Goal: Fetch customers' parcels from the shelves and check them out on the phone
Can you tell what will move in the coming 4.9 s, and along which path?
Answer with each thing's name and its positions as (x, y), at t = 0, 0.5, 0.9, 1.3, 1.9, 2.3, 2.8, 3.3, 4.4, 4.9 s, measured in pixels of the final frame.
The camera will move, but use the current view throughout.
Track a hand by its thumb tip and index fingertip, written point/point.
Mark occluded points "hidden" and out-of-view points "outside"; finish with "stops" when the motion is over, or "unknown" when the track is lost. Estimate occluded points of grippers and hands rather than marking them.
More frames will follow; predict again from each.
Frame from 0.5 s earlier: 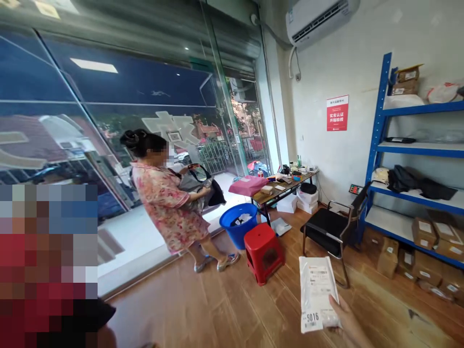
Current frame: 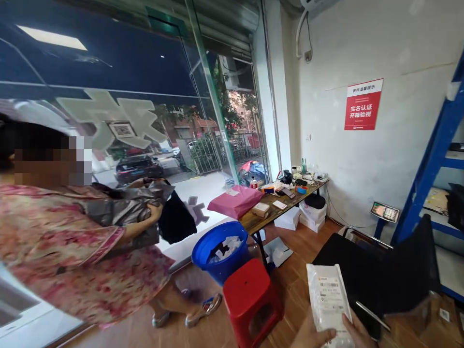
white plastic mailer labeled 5016: (329, 304) (265, 218) (259, 200) (256, 194) (261, 183) (261, 184) (261, 181) (261, 183) (256, 203) (258, 184)
smartphone with bright pinkish screen: (280, 205) (280, 205) (280, 205) (277, 207) (277, 183) (273, 178) (273, 178) (273, 179) (275, 184) (274, 186)
right hand: (342, 314)/(336, 304) (273, 223)/(269, 227) (275, 207)/(277, 207) (278, 211)/(281, 206) (280, 180)/(275, 185) (276, 177)/(272, 180) (276, 178)/(272, 180) (276, 178)/(272, 180) (275, 180)/(274, 185) (275, 180)/(273, 187)

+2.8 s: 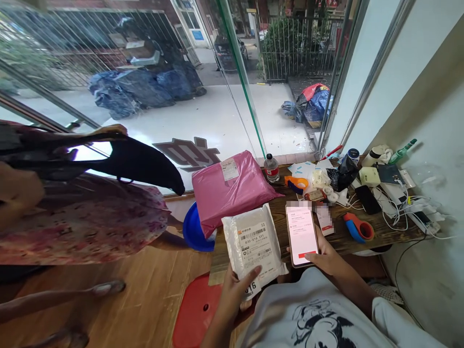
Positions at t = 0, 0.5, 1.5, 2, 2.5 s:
white plastic mailer labeled 5016: (254, 249) (249, 257) (245, 248) (239, 256) (239, 256)
smartphone with bright pinkish screen: (302, 233) (300, 238) (299, 247) (292, 253) (290, 254)
left hand: (263, 264)/(249, 244) (259, 272)/(248, 250) (246, 251)/(231, 248) (284, 235)/(282, 247) (292, 237)/(285, 231)
right hand: (305, 257)/(300, 224) (302, 264)/(300, 228) (303, 245)/(301, 231) (302, 244)/(293, 240) (300, 243)/(291, 240)

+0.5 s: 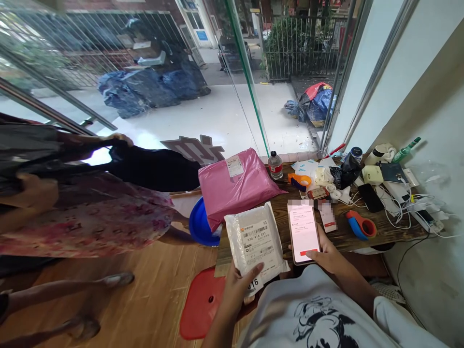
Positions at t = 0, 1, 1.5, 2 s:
white plastic mailer labeled 5016: (255, 247) (249, 241) (245, 246) (245, 246)
smartphone with bright pinkish screen: (304, 231) (302, 240) (295, 246) (293, 246)
left hand: (264, 261)/(253, 242) (251, 244)/(236, 241) (288, 228)/(286, 240) (296, 230)/(289, 225)
right hand: (305, 254)/(303, 222) (306, 238)/(304, 225) (306, 237)/(296, 234) (303, 237)/(294, 234)

